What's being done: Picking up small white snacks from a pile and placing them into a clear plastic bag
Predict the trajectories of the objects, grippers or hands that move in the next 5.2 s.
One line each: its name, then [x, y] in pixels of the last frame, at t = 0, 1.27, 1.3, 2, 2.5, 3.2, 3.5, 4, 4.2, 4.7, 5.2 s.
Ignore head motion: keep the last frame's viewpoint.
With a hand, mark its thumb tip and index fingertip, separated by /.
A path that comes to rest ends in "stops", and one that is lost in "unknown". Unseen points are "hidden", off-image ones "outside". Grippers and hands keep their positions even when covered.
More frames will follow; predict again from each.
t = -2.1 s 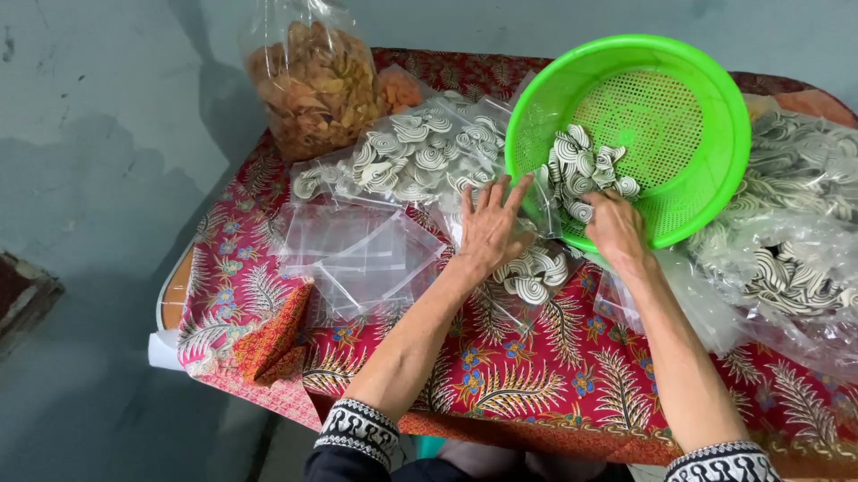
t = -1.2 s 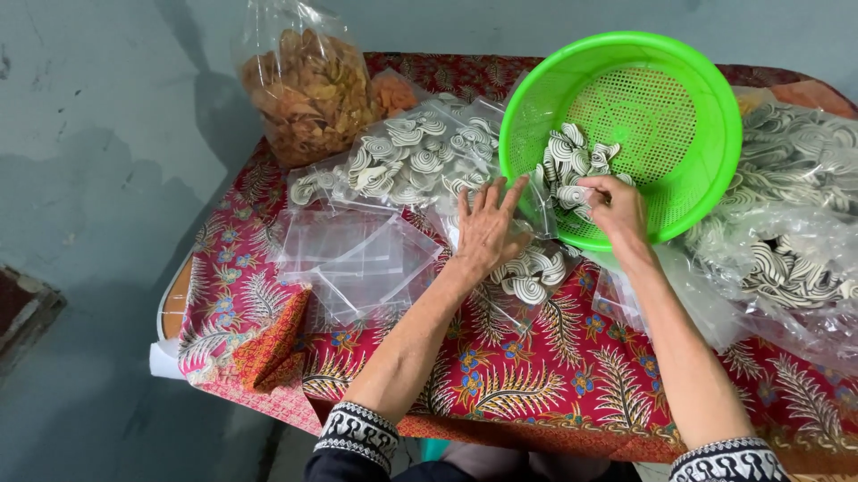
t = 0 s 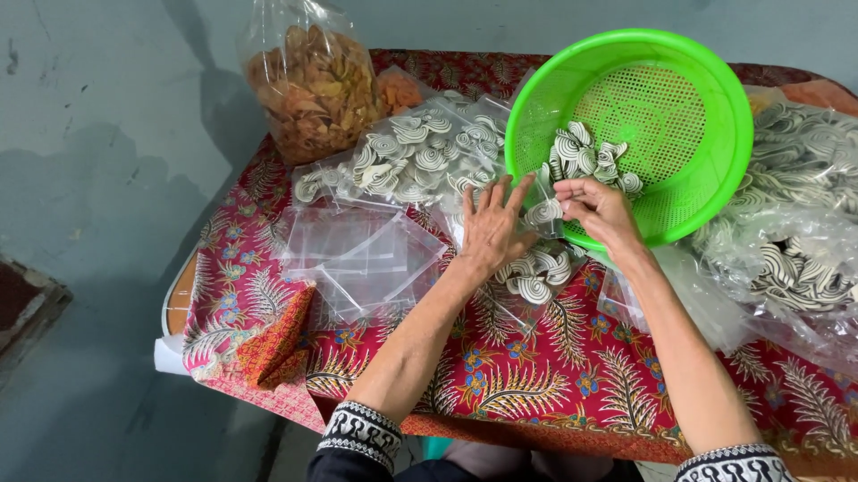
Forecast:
left hand: [535, 237]/[531, 175] [533, 238]/[528, 175] [533, 238]/[528, 175] [534, 238]/[529, 175] [533, 238]/[531, 177] [535, 238]/[532, 174] [542, 243]/[542, 178] [542, 236]/[537, 172] [544, 242]/[545, 176] [513, 184]/[481, 140] [515, 201]/[509, 185]
right hand: [563, 211]/[558, 192] [603, 234]/[595, 198] [603, 234]/[596, 198] [602, 236]/[595, 204] [608, 226]/[599, 201] [572, 208]/[568, 190] [562, 209]/[555, 192] [553, 195]/[545, 197] [540, 222]/[542, 214] [577, 182]/[559, 185] [561, 218]/[550, 206]

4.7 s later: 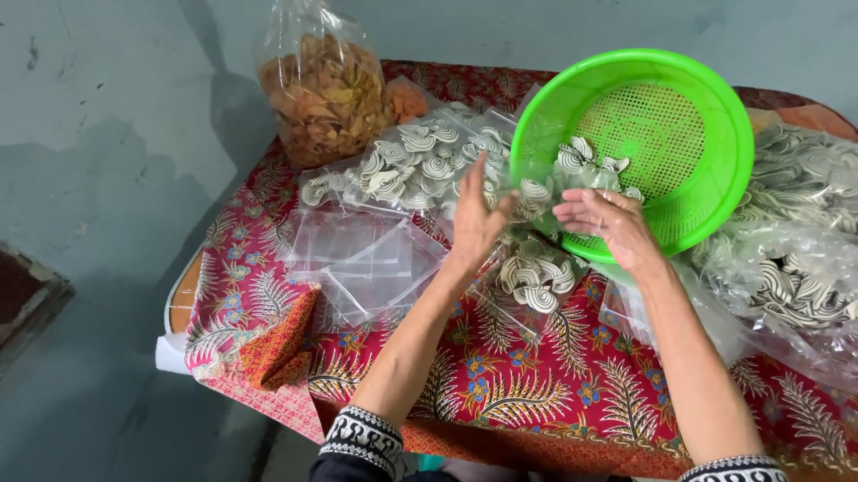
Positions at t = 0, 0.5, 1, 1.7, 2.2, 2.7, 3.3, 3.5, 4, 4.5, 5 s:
left hand: [519, 193]/[489, 149] [520, 210]/[513, 194] [522, 213]/[526, 201] [515, 213]/[516, 210] [523, 214]/[523, 211] [526, 218]/[533, 223] [526, 217]/[528, 221] [524, 219]/[529, 222] [496, 192]/[505, 183] [491, 195]/[497, 189] [500, 197]/[508, 187]
right hand: [582, 193]/[564, 196] [565, 228]/[554, 216] [558, 240]/[539, 219] [557, 239]/[539, 216] [559, 235]/[543, 206] [551, 242]/[536, 205] [554, 247]/[534, 214] [554, 246]/[537, 218] [599, 237]/[594, 195] [606, 226]/[595, 199] [594, 229]/[590, 193]

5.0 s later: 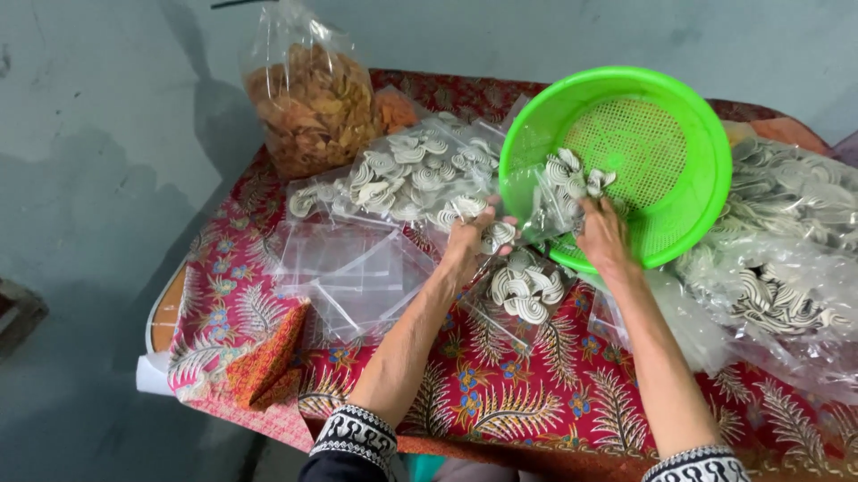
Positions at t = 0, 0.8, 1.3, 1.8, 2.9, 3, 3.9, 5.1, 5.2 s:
white spiral snack: hidden [594, 207] [573, 215] [564, 220] hidden hidden hidden hidden hidden
left hand: [490, 210]/[497, 201] [492, 212]/[499, 200] [498, 214]/[506, 201] [508, 216]/[512, 217] [520, 232]/[520, 219] [511, 224]/[510, 212] [501, 216]/[507, 205] [509, 220]/[511, 212] [509, 221]/[511, 214]
right hand: [582, 241]/[578, 206] [604, 214]/[596, 196] [581, 214]/[583, 195] [582, 208]/[582, 185] [563, 223]/[569, 180] [594, 197]/[601, 168] [569, 242]/[581, 247] [588, 210]/[589, 199] [588, 210]/[590, 200]

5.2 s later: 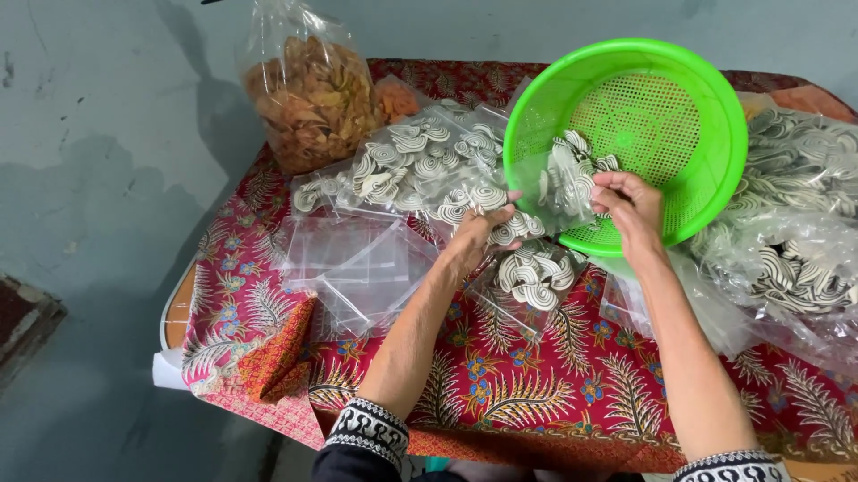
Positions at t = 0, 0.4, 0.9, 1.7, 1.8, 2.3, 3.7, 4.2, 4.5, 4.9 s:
white spiral snack: [585, 191] [584, 194] [592, 184] [583, 193] [598, 178] [596, 177] [542, 222] hidden hidden hidden
left hand: [513, 207]/[515, 200] [515, 208]/[517, 207] [513, 213]/[513, 214] [519, 211]/[519, 212] [514, 212]/[514, 213] [513, 213]/[513, 214] [520, 218]/[524, 215] [524, 220]/[527, 216] [524, 230]/[523, 221] [521, 222]/[515, 218]
right hand: [594, 192]/[597, 182] [594, 197]/[595, 186] [601, 190]/[604, 176] [594, 194]/[595, 180] [608, 185]/[610, 169] [607, 181]/[611, 164] [564, 217]/[583, 161] [557, 226]/[564, 168] [555, 231]/[556, 175] [583, 196]/[581, 164]

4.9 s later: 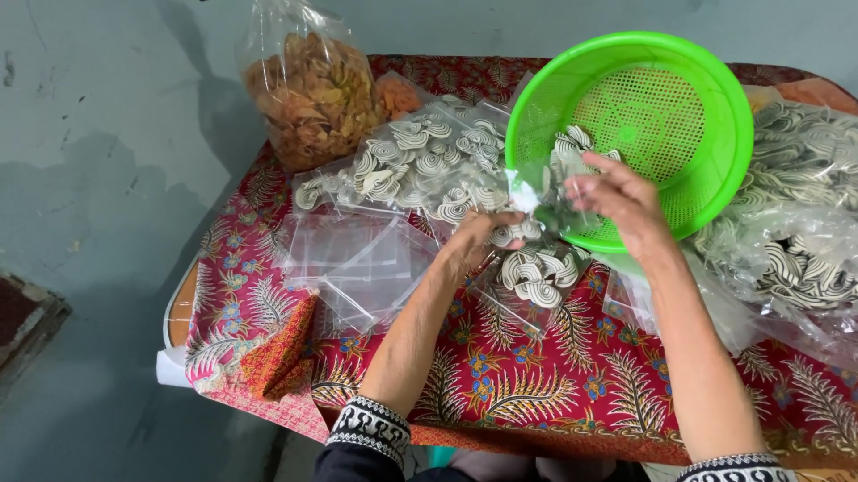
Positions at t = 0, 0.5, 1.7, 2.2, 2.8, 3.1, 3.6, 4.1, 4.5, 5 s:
left hand: [523, 218]/[518, 214] [512, 201]/[500, 199] [513, 205]/[503, 203] stops
right hand: [587, 191]/[584, 160] [602, 219]/[607, 182] [582, 227]/[586, 202] [609, 217]/[591, 190] [612, 211]/[609, 176] [603, 217]/[582, 194] [604, 227]/[587, 203] [609, 191]/[600, 178] [595, 185]/[597, 167] [595, 186]/[598, 171]

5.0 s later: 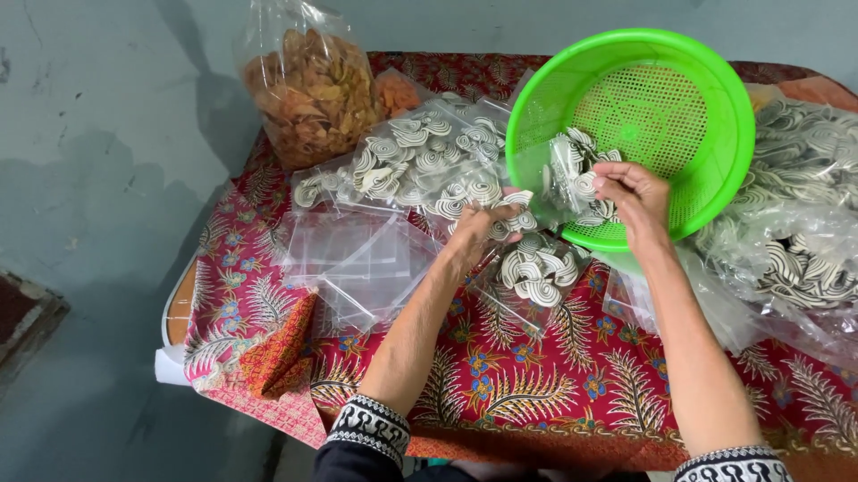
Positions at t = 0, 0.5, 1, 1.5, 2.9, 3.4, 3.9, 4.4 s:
white spiral snack: [586, 185] [593, 175] [594, 176] [576, 191] [542, 207] [544, 210] stops
right hand: [596, 184]/[599, 169] [607, 173]/[613, 157] [609, 174]/[609, 161] [588, 190]/[590, 171] [600, 236]/[592, 230] [606, 177]/[602, 169] [592, 189]/[591, 171] [593, 185]/[592, 168]

